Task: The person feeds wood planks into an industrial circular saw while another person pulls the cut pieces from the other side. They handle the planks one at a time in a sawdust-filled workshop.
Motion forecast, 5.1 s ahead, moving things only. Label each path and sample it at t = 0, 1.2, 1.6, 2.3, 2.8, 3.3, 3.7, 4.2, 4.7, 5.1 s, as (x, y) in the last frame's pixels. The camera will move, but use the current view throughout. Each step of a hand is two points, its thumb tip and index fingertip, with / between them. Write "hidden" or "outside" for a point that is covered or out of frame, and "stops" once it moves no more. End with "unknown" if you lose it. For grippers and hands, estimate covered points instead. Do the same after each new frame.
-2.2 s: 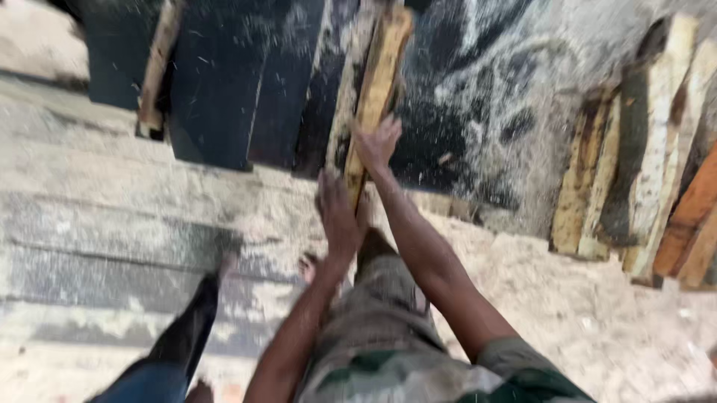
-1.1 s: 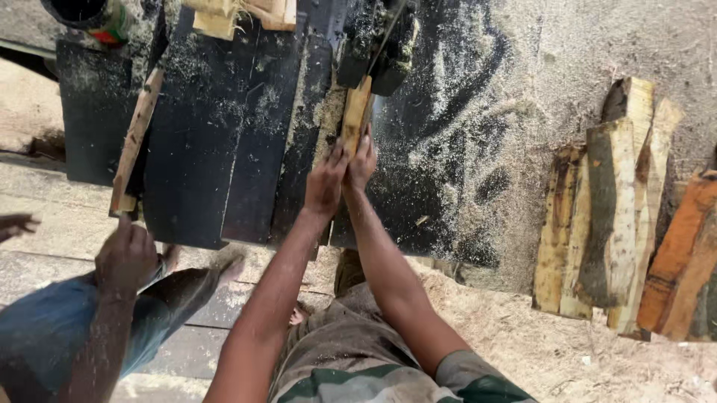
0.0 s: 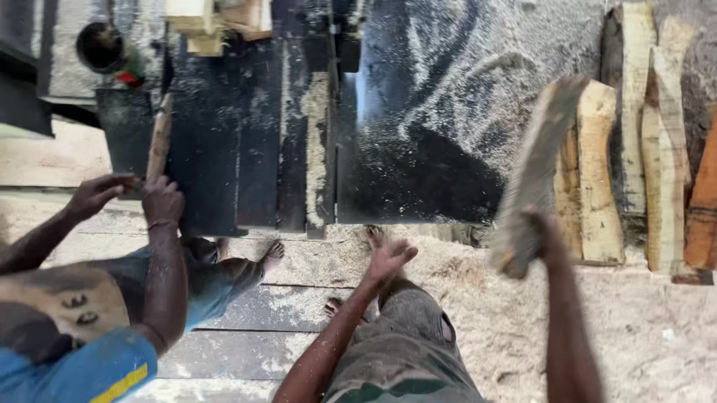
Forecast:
pale curved plank with grey bark: (538, 174) (344, 147) (343, 108) (432, 137) stops
long dark guide strip: (317, 154) (317, 154) (317, 154) (313, 137) (329, 260) (309, 294) (293, 323) (273, 359) (333, 273) (332, 238)
left hand: (413, 254)/(406, 244) (344, 221)/(359, 241) (348, 132)/(357, 163) (309, 207)/(316, 214) (330, 347)/(298, 336) (339, 329)/(316, 329) (330, 296)/(322, 297) (307, 399)/(291, 396) (339, 334)/(324, 337) (341, 322)/(320, 315)
right hand: (521, 204)/(514, 209) (339, 195)/(352, 172) (338, 101)/(345, 80) (370, 193)/(369, 161) (354, 210)/(361, 188) (260, 86)/(307, 66) (250, 79)/(306, 53) (293, 338)/(290, 332) (320, 323)/(303, 296) (314, 277)/(316, 278)

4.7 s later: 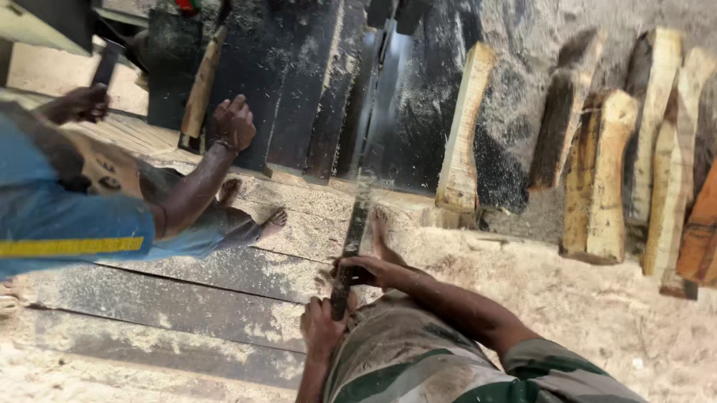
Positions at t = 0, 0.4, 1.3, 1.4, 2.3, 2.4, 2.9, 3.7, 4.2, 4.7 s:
narrow wood slab with dark brown bark: (565, 110) (565, 110) (565, 110) (565, 110) (565, 110) (565, 110) (565, 110) (565, 110) (565, 110) (513, 133)
pale curved plank with grey bark: (466, 128) (466, 128) (466, 128) (466, 128) (466, 128) (466, 128) (396, 156) (384, 95) (388, 64) hidden
long dark guide strip: (353, 241) (356, 208) (357, 253) (356, 240) (354, 109) stops
left hand: (347, 303)/(332, 304) (352, 291)/(331, 282) (303, 311)/(323, 307) (320, 305)/(330, 301) (361, 239)/(339, 238) (353, 269)/(346, 266) (360, 253)/(358, 221) (367, 146)/(368, 129) (373, 104)/(373, 94) (431, 210)/(419, 197)
right hand: (342, 280)/(325, 254) (341, 237)/(336, 242) (329, 278)/(344, 264) (335, 269)/(345, 247) (355, 115)/(363, 102) (410, 124)/(437, 106) (364, 177)/(405, 156) (374, 90)/(385, 69) (453, 64)/(477, 40) (463, 175)/(487, 169)

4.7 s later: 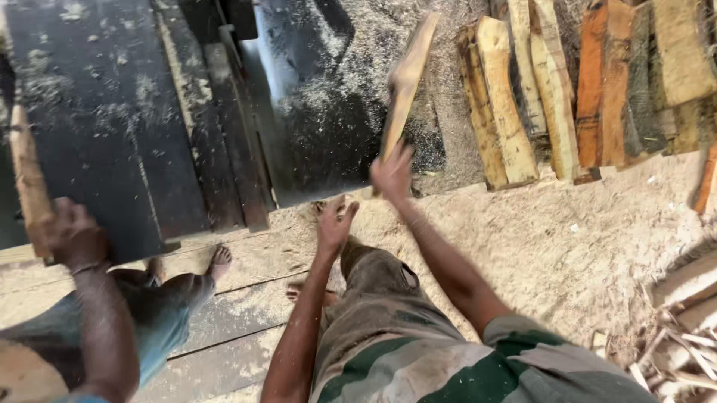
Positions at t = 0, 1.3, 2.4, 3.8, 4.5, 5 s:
narrow wood slab with dark brown bark: (407, 92) (259, 108) (241, 73) hidden hidden hidden
pale curved plank with grey bark: hidden hidden (362, 55) (247, 80) (241, 67) (241, 67)
left hand: (360, 203)/(345, 192) (281, 186)/(253, 173) (264, 112)/(221, 105) (249, 124)/(223, 98) (292, 324)/(279, 322) (298, 308)/(289, 314)
right hand: (377, 156)/(396, 140) (222, 120)/(264, 93) (320, 68)/(351, 27) (243, 70)/(243, 62) (402, 124)/(445, 108) (476, 136)/(537, 97)

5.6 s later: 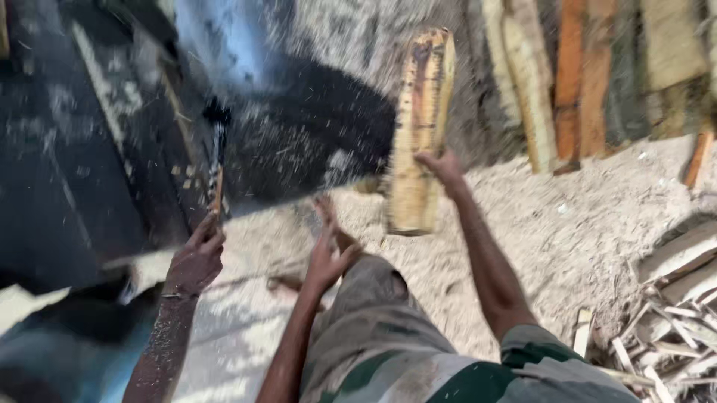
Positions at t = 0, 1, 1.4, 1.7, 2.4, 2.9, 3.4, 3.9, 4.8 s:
thick yellow log with dark streaks: (420, 132) (230, 157) (222, 135) (211, 120) (191, 91) (173, 54) (173, 58) (176, 58) (180, 51)
left hand: (356, 245)/(335, 220) (286, 251)/(237, 228) (270, 236)/(227, 207) (260, 208)/(210, 180) (230, 161)/(190, 135) (180, 82)/(165, 68) (226, 261)/(218, 242) (278, 372)/(285, 375) (282, 320)/(288, 321)
right hand: (404, 150)/(422, 137) (198, 190)/(249, 126) (176, 166)/(234, 100) (163, 144)/(227, 78) (201, 110)/(230, 84) (155, 29)/(195, 4) (156, 28)/(196, 4) (159, 23)/(212, 1) outside

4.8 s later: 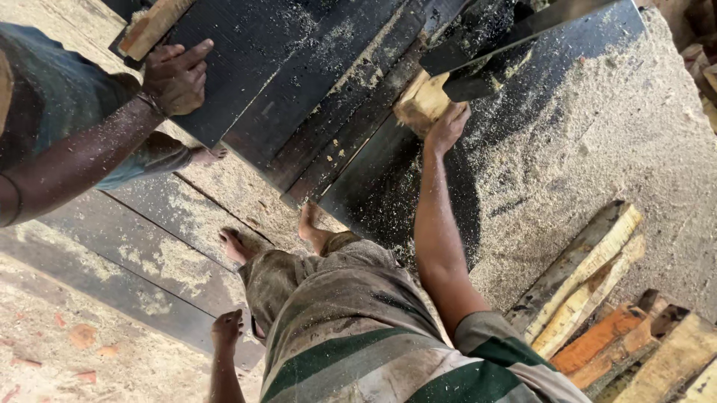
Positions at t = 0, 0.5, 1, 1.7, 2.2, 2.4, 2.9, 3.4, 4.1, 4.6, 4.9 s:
thick yellow log with dark streaks: (426, 98) (550, 17) (550, 17) (368, 174) (394, 140) (391, 137) (406, 121) (427, 95) (455, 148) (373, 158) (390, 138)
left hand: (246, 295)/(244, 298) (249, 242)/(244, 237) (250, 248)/(243, 232) (286, 244)/(302, 219) (333, 207)/(343, 168) (330, 202)/(339, 169) (357, 162)/(371, 133) (363, 150)/(370, 131) (312, 240)/(315, 217) (291, 233)/(311, 208) (328, 203)/(340, 176)
right hand: (469, 84)/(478, 87) (488, 87)/(509, 85) (472, 166)/(512, 172) (314, 188)/(384, 186) (358, 135)/(434, 135) (379, 174)/(409, 166) (419, 140)/(437, 132) (472, 54)/(467, 58) (440, 155)/(494, 154) (325, 166)/(394, 166) (357, 128)/(423, 131)

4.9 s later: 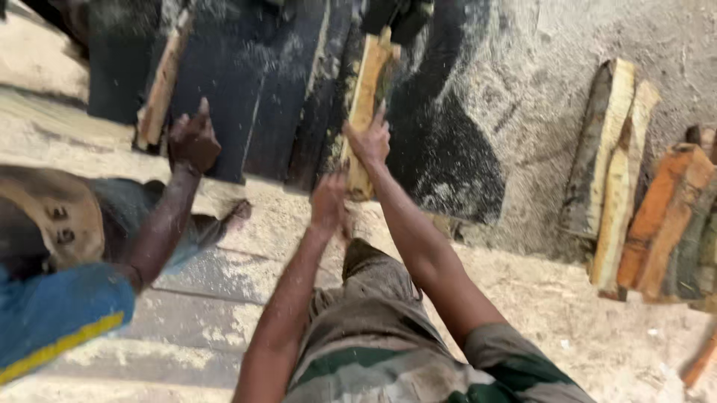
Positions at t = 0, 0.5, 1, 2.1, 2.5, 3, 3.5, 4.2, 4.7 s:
thick yellow log with dark streaks: (371, 114) (367, 113) (376, 77) (405, 151) (360, 133) (365, 112) (368, 94) hidden hidden
left hand: (348, 191)/(346, 163) (346, 180)/(342, 152) (360, 96)/(355, 76) (370, 249)/(359, 218) (333, 227)/(332, 197) (349, 179)/(343, 149) (347, 140)/(347, 117) (347, 195)/(345, 179) (333, 238)/(328, 227)
right hand: (338, 112)/(392, 86) (384, 139)/(374, 133) (403, 45)/(395, 40) (377, 149)/(421, 123) (335, 127)/(382, 101) (360, 97)/(374, 87) (387, 95)/(374, 92) outside (436, 141)/(436, 132)

